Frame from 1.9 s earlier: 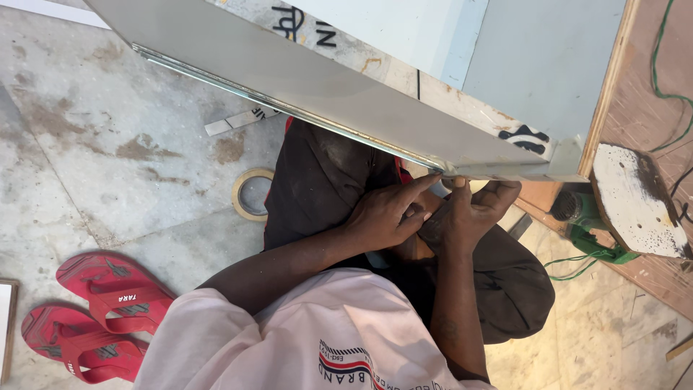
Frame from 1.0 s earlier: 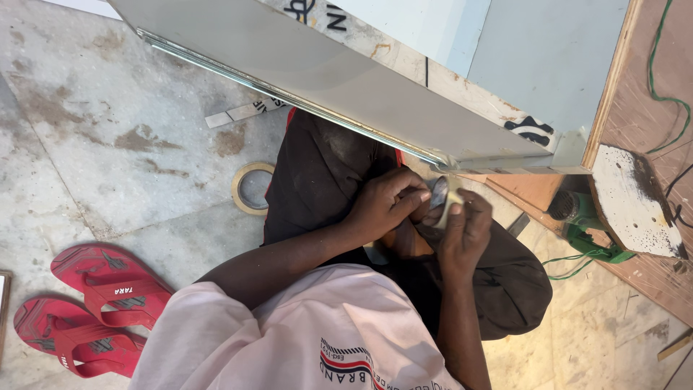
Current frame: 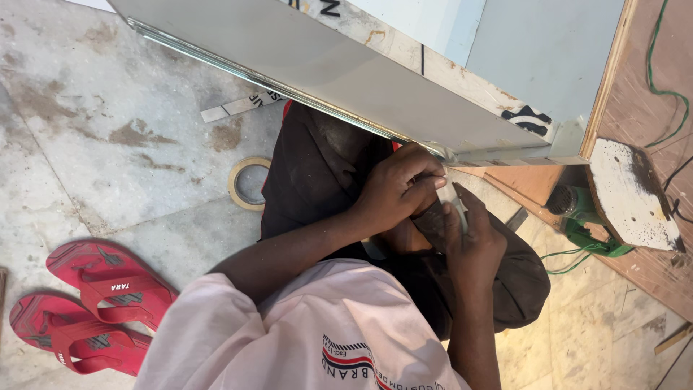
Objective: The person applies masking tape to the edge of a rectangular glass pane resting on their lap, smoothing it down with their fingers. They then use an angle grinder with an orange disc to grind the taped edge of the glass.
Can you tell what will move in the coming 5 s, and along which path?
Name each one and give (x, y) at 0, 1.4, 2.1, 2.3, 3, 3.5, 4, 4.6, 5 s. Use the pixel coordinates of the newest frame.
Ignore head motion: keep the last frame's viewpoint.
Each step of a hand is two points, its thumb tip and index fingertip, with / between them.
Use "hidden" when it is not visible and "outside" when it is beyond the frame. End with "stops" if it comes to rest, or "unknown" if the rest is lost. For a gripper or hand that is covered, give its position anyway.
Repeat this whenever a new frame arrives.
thin masking tape roll: (455, 208) (476, 190) (478, 186) (481, 186) (484, 171) hidden hidden hidden (498, 156)
left hand: (443, 181)/(437, 177) (457, 159)/(448, 147) (458, 151)/(441, 142) (460, 156)/(454, 148) (463, 161)/(457, 151) (466, 164)/(459, 152) (474, 170)/(454, 150) (473, 149)/(452, 146) (471, 173)/(456, 148)
right hand: (449, 204)/(464, 189) (469, 175)/(480, 176) (468, 173)/(477, 174) (471, 171)/(479, 172) (473, 157)/(489, 152) (480, 152)/(489, 140) (479, 147)/(492, 136) (468, 143)/(466, 130) (487, 151)/(510, 135)

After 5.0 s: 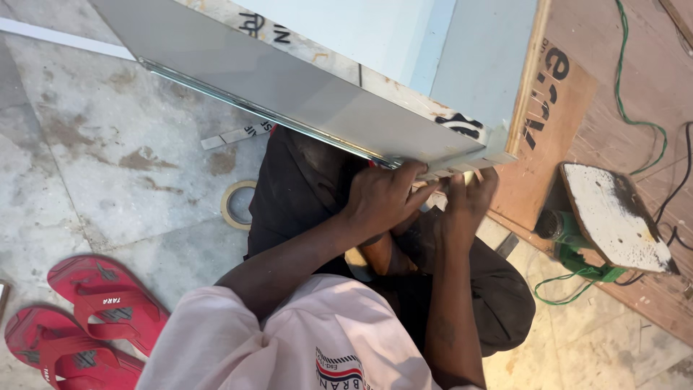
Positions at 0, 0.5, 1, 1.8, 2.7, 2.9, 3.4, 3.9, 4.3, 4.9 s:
thin masking tape roll: (466, 178) (443, 194) (458, 196) (418, 217) (420, 210) (421, 206) (441, 192) hidden hidden hidden
left hand: (434, 191)/(418, 168) (413, 215)/(416, 169) (388, 197)/(386, 190) (400, 206)/(396, 202) (391, 180)/(390, 178) (395, 180)/(393, 174) (400, 180)/(391, 174) (401, 179)/(392, 177) (402, 175)/(380, 173) (395, 193)/(397, 172)
right hand: (454, 173)/(476, 159) (425, 203)/(458, 186) (452, 202)/(471, 188) (402, 220)/(432, 193) (412, 204)/(424, 192) (413, 202)/(423, 190) (422, 189)/(431, 188) (429, 181)/(432, 180) (428, 177)/(430, 171) (425, 171)/(427, 161)

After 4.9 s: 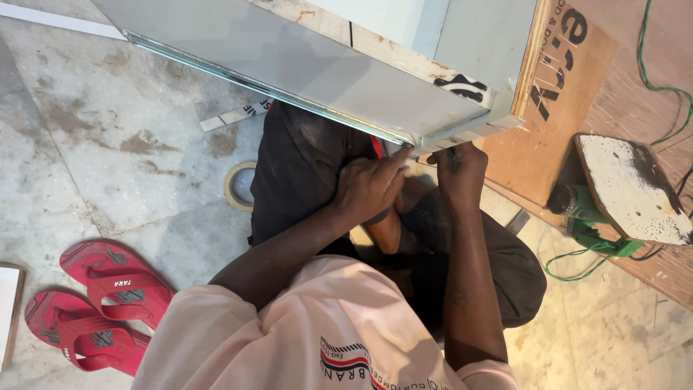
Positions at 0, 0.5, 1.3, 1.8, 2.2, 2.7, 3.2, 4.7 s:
left hand: (405, 170)/(407, 147) (403, 178)/(409, 146) (399, 180)/(402, 148) (403, 177)/(406, 146) (400, 184)/(408, 153) (389, 193)/(397, 158) (393, 197)/(406, 160) (394, 125)/(428, 116)
right hand: (437, 146)/(439, 135) (437, 147)/(435, 139) (432, 139)/(432, 134) (428, 139)/(430, 130) (441, 134)/(452, 118) (411, 166)/(436, 144) (425, 164)/(448, 144) (420, 170)/(451, 151)

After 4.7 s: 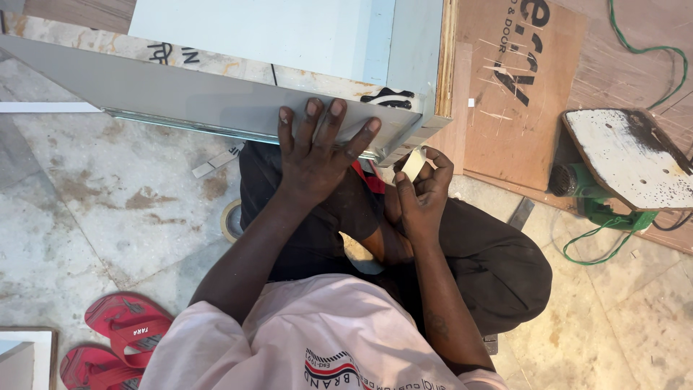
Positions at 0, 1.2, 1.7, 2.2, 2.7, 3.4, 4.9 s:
thin masking tape roll: (414, 166) (460, 159) (446, 155) (428, 126) (451, 122) (473, 159) (465, 170)
left hand: (359, 139)/(374, 124) (415, 149)/(418, 105) (391, 131)/(403, 98) (371, 119)/(376, 86) (365, 114)/(377, 91) (370, 201)/(361, 197) (510, 324)/(515, 309)
right hand: (398, 176)/(425, 151) (437, 169)/(478, 145) (431, 164)/(458, 138) (411, 147)/(441, 121) (449, 129)/(461, 112) (467, 159)/(484, 141) (592, 244)/(614, 234)

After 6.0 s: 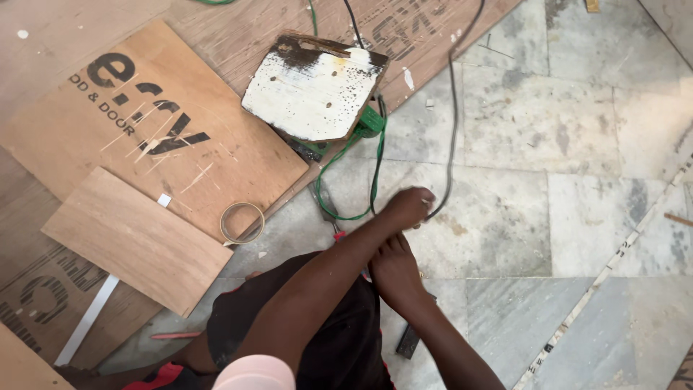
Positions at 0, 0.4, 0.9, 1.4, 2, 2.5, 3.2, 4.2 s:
angle grinder with orange disc: hidden hidden outside (441, 119) (433, 183) (430, 176) (329, 225) (305, 177)
left hand: (429, 207)/(435, 200) (402, 287)/(423, 291) (420, 211)/(408, 200) (458, 313)/(467, 318) (459, 363)/(466, 346) (433, 245)/(393, 191) (355, 277)/(300, 219) (360, 293)/(275, 196)
right hand: (372, 262)/(370, 248) (477, 160)/(461, 163) (456, 206)/(440, 210) (467, 241)/(449, 244) (422, 203)/(425, 203) (416, 181)/(442, 173) (357, 221)/(333, 208) (323, 165)/(307, 136)

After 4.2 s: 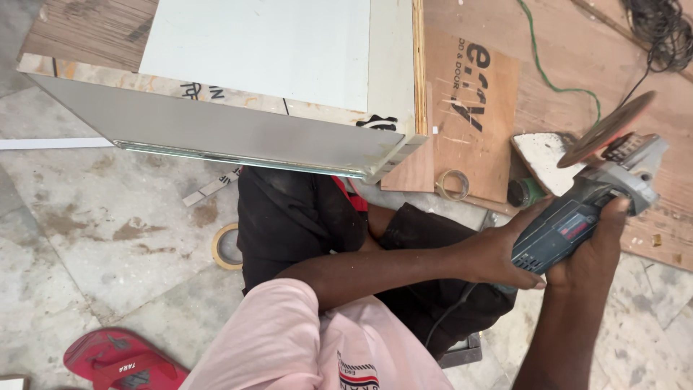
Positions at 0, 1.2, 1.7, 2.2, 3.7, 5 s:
angle grinder with orange disc: (590, 200) (542, 167) (553, 152) (544, 158) (547, 146) (536, 126)
left hand: (542, 289)/(545, 193) (598, 281)/(583, 219) (605, 265)/(589, 202) (607, 266)/(588, 212) (635, 246)/(606, 204) (631, 208)/(582, 160)
right hand: (616, 205)/(594, 187) (519, 202)/(578, 164) (523, 185)/(577, 137) (521, 190)/(575, 145) (534, 189)/(574, 128) (531, 170)/(551, 99)

